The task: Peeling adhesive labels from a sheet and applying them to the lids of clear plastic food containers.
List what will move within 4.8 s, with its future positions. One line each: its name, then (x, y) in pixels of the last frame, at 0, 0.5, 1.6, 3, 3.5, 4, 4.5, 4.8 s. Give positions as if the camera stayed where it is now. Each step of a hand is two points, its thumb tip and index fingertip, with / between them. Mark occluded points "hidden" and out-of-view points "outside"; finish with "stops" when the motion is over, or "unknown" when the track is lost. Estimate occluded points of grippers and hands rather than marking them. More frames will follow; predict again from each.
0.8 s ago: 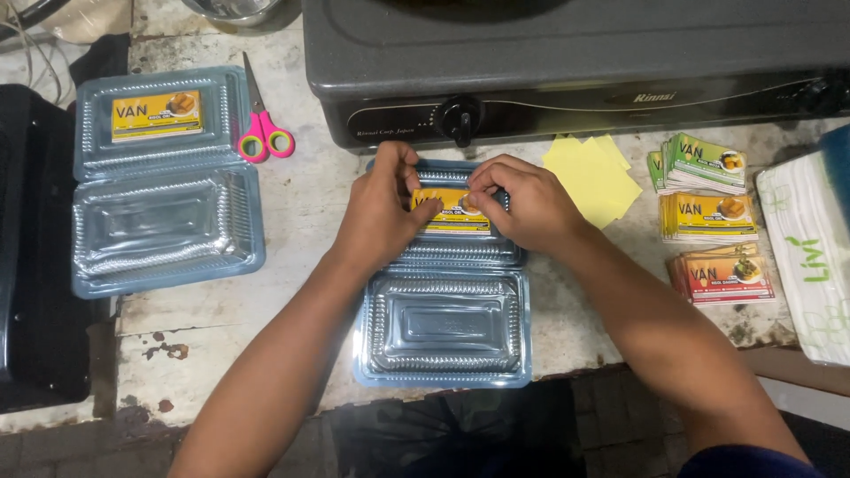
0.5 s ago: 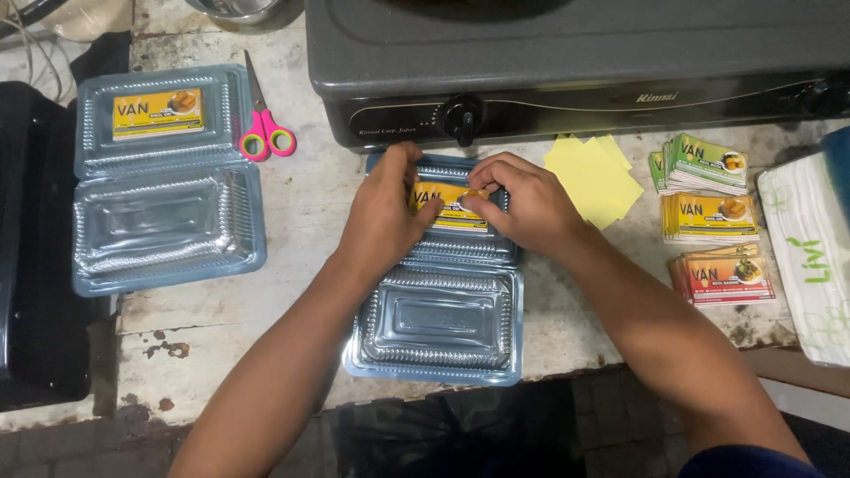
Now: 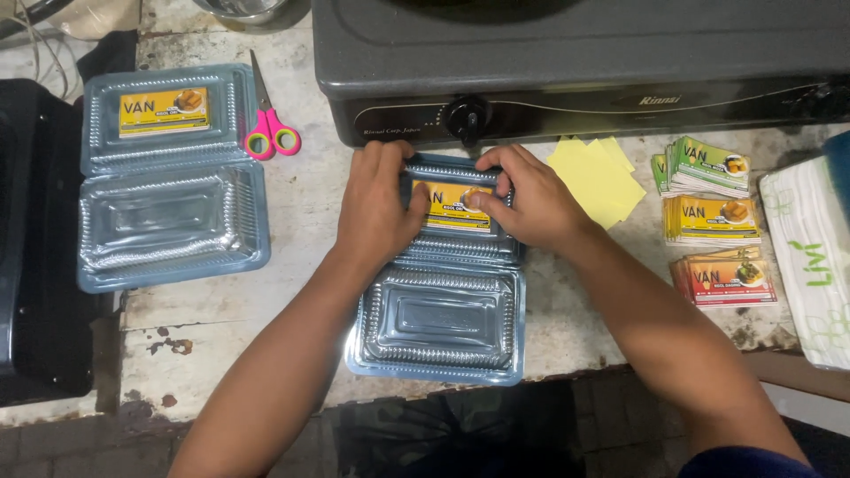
clear plastic clamshell container with yellow label: (440, 267) (441, 265) (442, 266) (442, 267) (441, 267) (456, 277) (467, 279) (466, 280)
left hand: (422, 191)/(413, 155) (436, 196)/(412, 158) (443, 198)/(405, 170) (427, 182)/(403, 180) (418, 176)/(396, 179) (423, 199)/(407, 198) (437, 196)/(409, 204) (435, 200)/(404, 205)
right hand: (475, 200)/(481, 167) (481, 201)/(485, 172) (485, 205)/(490, 172) (467, 181)/(481, 167) (459, 179)/(479, 172) (463, 187)/(482, 180) (479, 215)/(479, 180) (494, 187)/(483, 176)

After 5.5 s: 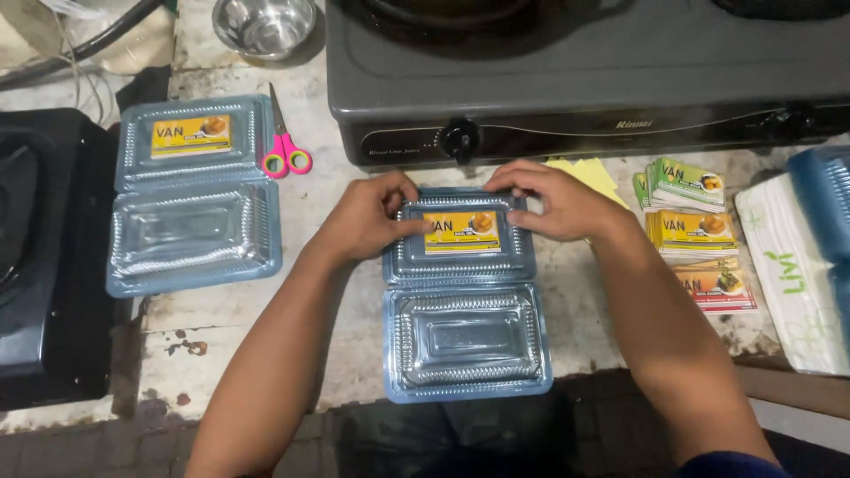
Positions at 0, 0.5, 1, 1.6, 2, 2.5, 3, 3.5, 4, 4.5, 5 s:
clear plastic clamshell container with yellow label: (462, 287) (462, 284) (460, 288) (461, 287) (461, 286) (462, 287) (462, 288) (464, 288) (453, 266) stops
left hand: (429, 234)/(411, 205) (432, 266)/(404, 188) (424, 266)/(395, 193) (428, 268)/(397, 194) (429, 265)/(398, 199) (428, 268)/(398, 194) (413, 223)/(390, 197) (396, 187)/(395, 192) (394, 170)/(393, 181) stops
right hand: (501, 217)/(488, 190) (495, 241)/(502, 184) (498, 242)/(493, 186) (503, 235)/(495, 190) (503, 235)/(501, 190) (501, 235)/(500, 192) (499, 234)/(499, 190) (502, 235)/(501, 187) (512, 217)/(523, 168) stops

